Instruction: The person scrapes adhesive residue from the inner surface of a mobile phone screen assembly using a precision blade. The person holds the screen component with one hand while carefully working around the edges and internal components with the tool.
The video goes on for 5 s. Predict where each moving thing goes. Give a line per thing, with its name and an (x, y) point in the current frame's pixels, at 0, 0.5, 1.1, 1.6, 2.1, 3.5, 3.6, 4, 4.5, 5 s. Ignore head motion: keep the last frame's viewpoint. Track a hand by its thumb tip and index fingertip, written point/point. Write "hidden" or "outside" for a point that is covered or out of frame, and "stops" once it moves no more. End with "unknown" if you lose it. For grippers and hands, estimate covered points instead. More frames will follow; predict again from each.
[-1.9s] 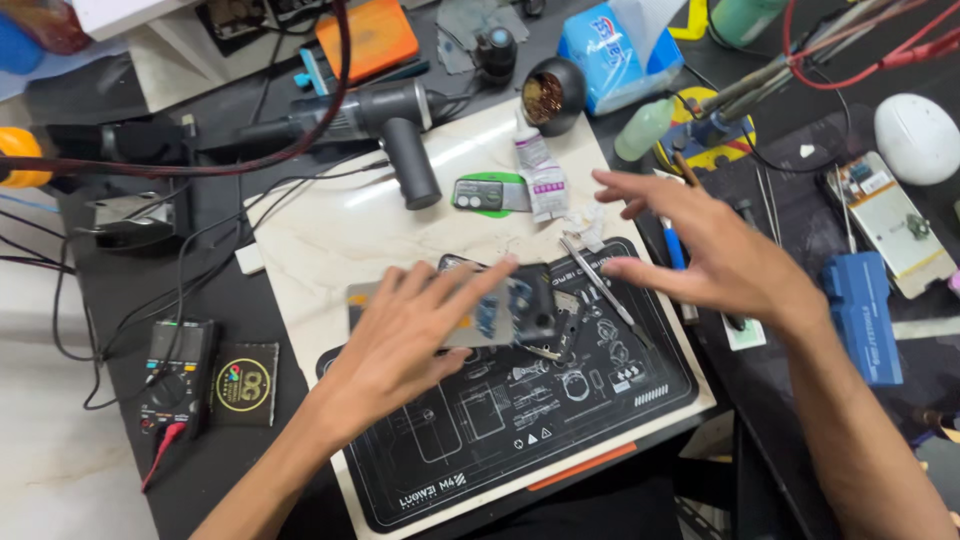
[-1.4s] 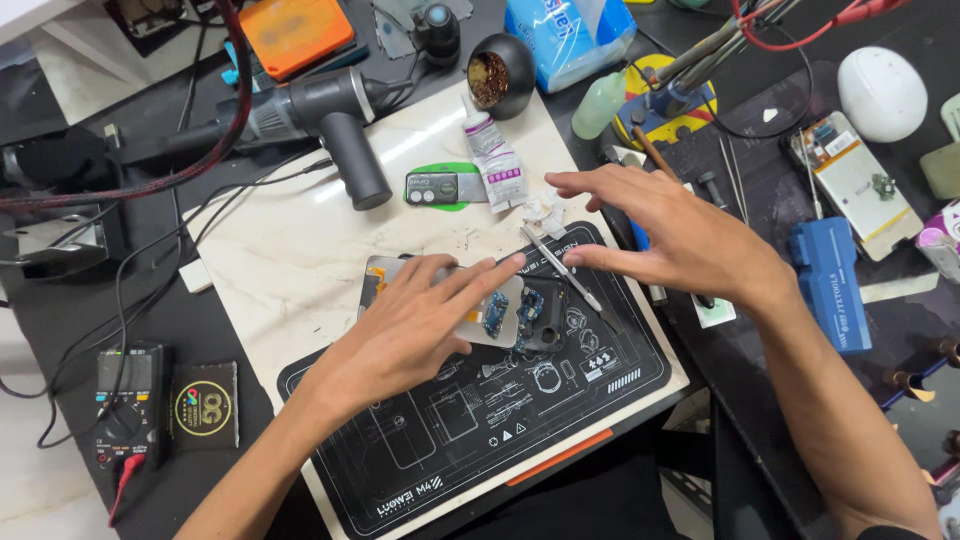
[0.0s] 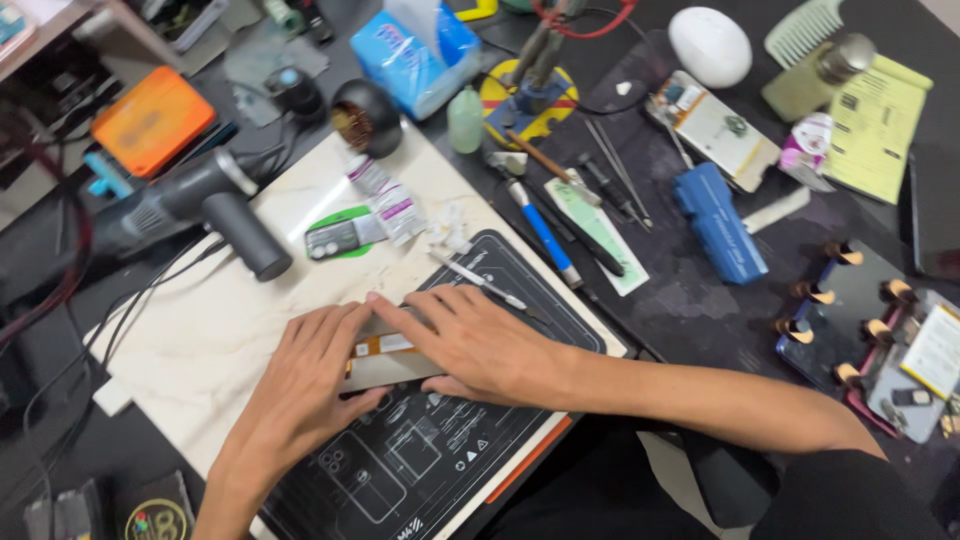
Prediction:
phone screen assembly with orange flex cable: (402, 354) (481, 313) (801, 198) (819, 203) (692, 218) (687, 164) (674, 161) stops
blue electric glue remover tool: (718, 222) (718, 222) (718, 222) (707, 234) (643, 252) (650, 285) (656, 288) (806, 307) (853, 223) (807, 234)
left hand: (378, 398)/(369, 302) (458, 348)/(465, 256) (618, 271)/(691, 229) (691, 246)/(749, 233) (620, 273)/(690, 252) (628, 314)/(698, 295) (634, 318)/(707, 302) (759, 326)/(849, 348) (691, 333)/(777, 327) (824, 413)/(884, 390)
right hand: (428, 389)/(377, 292) (511, 361)/(478, 240) (817, 262)/(873, 140) (830, 256)/(893, 152) (709, 264)/(750, 173) (700, 211)/(748, 130) (722, 221)/(732, 167) (840, 262)/(795, 245) (894, 194)/(886, 201) (943, 238)/outside

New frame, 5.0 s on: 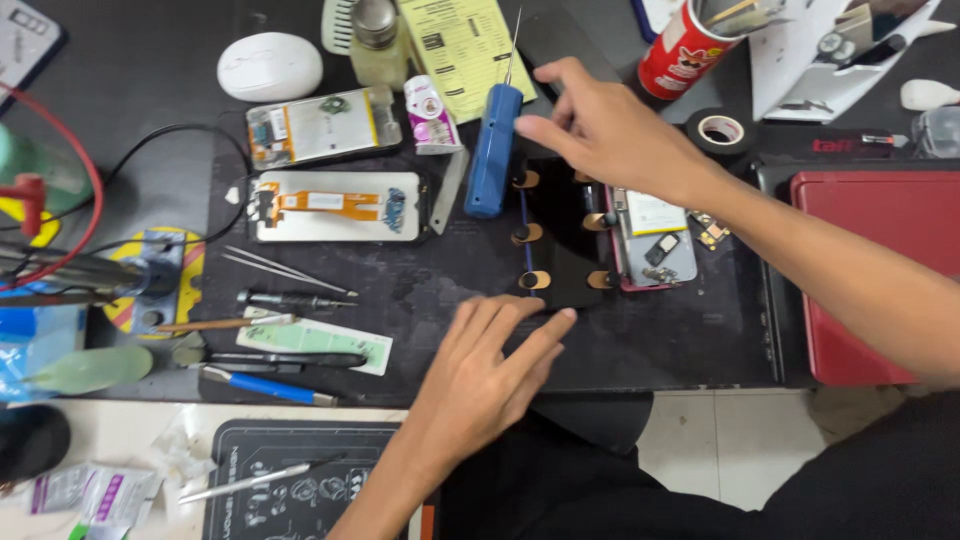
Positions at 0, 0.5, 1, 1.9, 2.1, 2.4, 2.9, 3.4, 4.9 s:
grey phone housing with battery: (655, 233) (655, 233) (648, 227) (665, 229) (660, 220) (549, 246) (267, 447) outside outside
red phone frame: hidden (611, 223) (619, 235) (633, 255) (625, 247) (523, 294) (280, 511) outside outside
left hand: (556, 356)/(569, 308) (656, 261)/(664, 248) (625, 231)/(647, 232) (607, 227)/(621, 222) (587, 236)/(592, 221) (469, 244)/(475, 218) outside/(116, 534) outside outside
right hand: (531, 130)/(549, 85) (713, 238)/(708, 219) (695, 252)/(673, 235) (694, 249)/(666, 238) (695, 235)/(666, 221) (597, 259)/(563, 247) (302, 417)/(289, 406) outside outside

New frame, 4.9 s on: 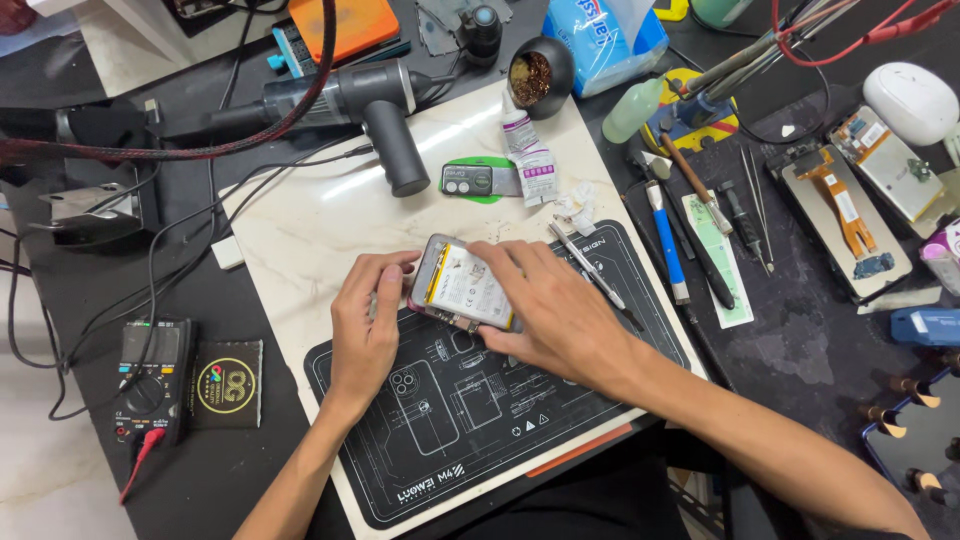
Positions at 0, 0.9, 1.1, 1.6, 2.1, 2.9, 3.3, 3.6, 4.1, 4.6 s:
grey phone housing with battery: (473, 288) (602, 216) (606, 213) (587, 217) (589, 219) (708, 209) (748, 213) stops
red phone frame: (450, 312) (488, 306) (482, 309) (419, 270) (376, 265) (363, 259) stops
grey screen backing plate with black adhesive: hidden hidden hidden hidden hidden (611, 224) (611, 224) (611, 213) (655, 230) (641, 233)
thin glossy screen sheet: hidden hidden hidden hidden hidden (612, 221) (612, 221) (612, 210) (662, 228) (649, 233)
left hand: (396, 268)/(416, 256) (495, 360)/(514, 284) (493, 357)/(508, 287) (371, 235)/(450, 248) (373, 260)/(376, 234) (372, 253)/(334, 205) (470, 248)/(452, 199) (546, 248)/(540, 200) (611, 245)/(602, 195) (625, 240)/(617, 200)
right hand: (488, 336)/(478, 245) (596, 260)/(629, 180) (594, 261)/(632, 177) (574, 258)/(610, 181) (574, 260)/(611, 180) (677, 246)/(728, 176) (626, 260)/(670, 182) (598, 265)/(636, 184) (668, 237)/(645, 205) (650, 248)/(638, 212)

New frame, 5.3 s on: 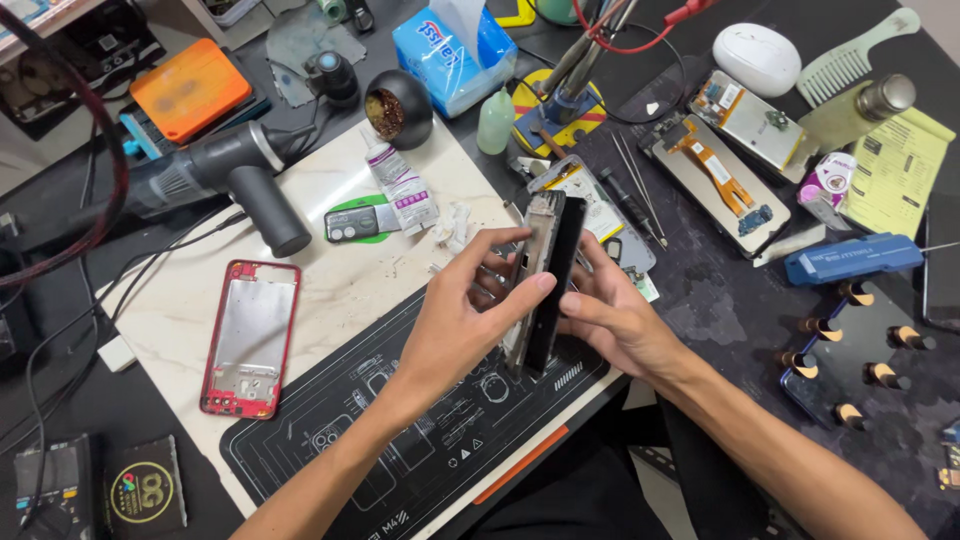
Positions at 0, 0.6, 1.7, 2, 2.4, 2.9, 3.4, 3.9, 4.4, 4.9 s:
grey screen backing plate with black adhesive: (534, 280) (525, 274) (557, 343) (559, 345) (555, 344) (443, 355) (377, 389) (374, 409) (398, 393) (402, 394)
thin glossy screen sheet: (559, 282) (632, 287) (708, 281) (706, 283) (708, 290) stops
silver precision knife: (464, 296) (464, 296) (464, 296) (464, 296) (464, 296) (464, 296) (464, 296) (485, 340) (526, 370) (515, 381)
left hand: (544, 283)/(532, 235) (484, 239)/(558, 257) (510, 296)/(596, 315) (514, 297)/(598, 321) (508, 290)/(597, 317) (439, 342)/(446, 316) (406, 402)/(364, 333) (428, 434)/(363, 342) (448, 412)/(382, 335) (449, 413)/(383, 334)
right hand: (566, 301)/(553, 230) (656, 269)/(632, 234) (674, 295)/(707, 237) (679, 307)/(709, 239) (675, 311)/(709, 244) (515, 339)/(503, 301) (485, 355)/(482, 310) (498, 375)/(482, 338) (488, 366)/(490, 348) (468, 372)/(463, 355)

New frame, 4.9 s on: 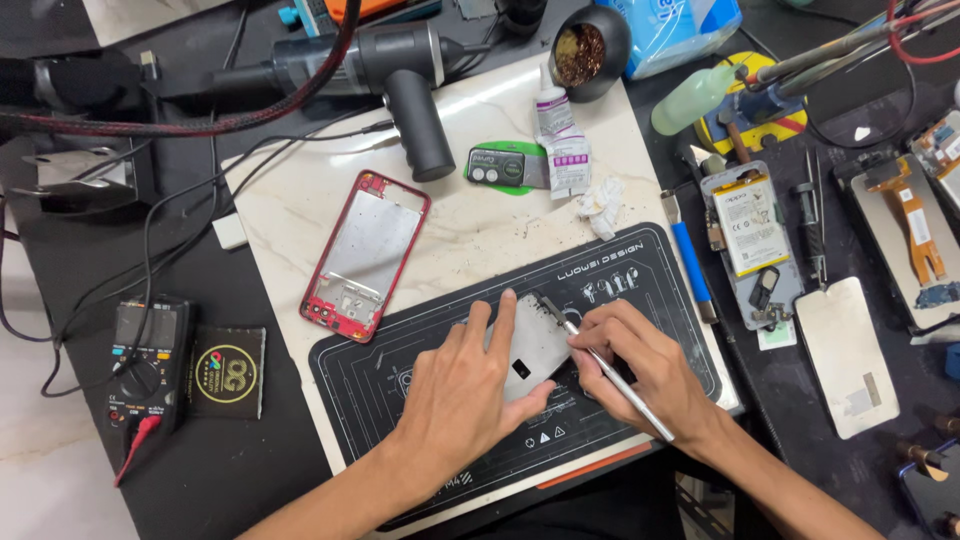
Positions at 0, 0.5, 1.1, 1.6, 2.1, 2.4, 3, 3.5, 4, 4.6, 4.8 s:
grey screen backing plate with black adhesive: (507, 360) (505, 357) (504, 357) (503, 357) (500, 357) (486, 346) (484, 344) (500, 352) (496, 352) (480, 350) (481, 350)
silver precision knife: (618, 381) (607, 367) (597, 368) (600, 357) (611, 359) (610, 357) (604, 357) (603, 363) (605, 363) (615, 344) (624, 349)
left hand: (548, 394)/(499, 292) (542, 392)/(498, 289) (540, 391)/(498, 290) (539, 392)/(500, 288) (532, 394)/(499, 288) (514, 394)/(498, 279) (513, 394)/(498, 280) (533, 390)/(499, 285) (528, 394)/(499, 284) (508, 401)/(500, 287) (506, 400)/(503, 289)

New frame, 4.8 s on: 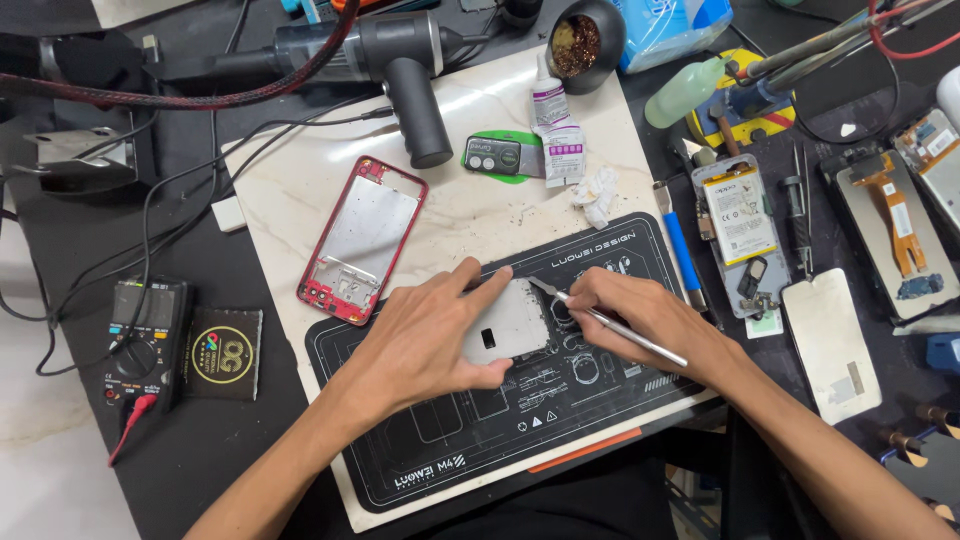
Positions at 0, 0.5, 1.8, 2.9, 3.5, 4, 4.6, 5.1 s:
grey screen backing plate with black adhesive: (474, 327) (471, 306) (467, 290) (466, 289) (464, 286) (481, 298) (467, 279) (467, 276)
silver precision knife: (614, 324) (627, 361) (625, 356) (622, 350) (631, 353) (627, 362) (625, 355) (621, 343)
left hand: (498, 375)/(496, 267) (494, 359)/(505, 282) (492, 329)/(523, 301) (491, 331)/(521, 301) (494, 335)/(519, 293) (511, 350)/(526, 296) (489, 332)/(521, 290) (482, 328)/(519, 293)
right hand: (577, 324)/(577, 306) (589, 346)/(599, 333) (590, 348)/(593, 332) (581, 339)/(587, 325) (586, 332)/(586, 319) (582, 337)/(592, 323) (578, 338)/(584, 317) (579, 340)/(578, 314)

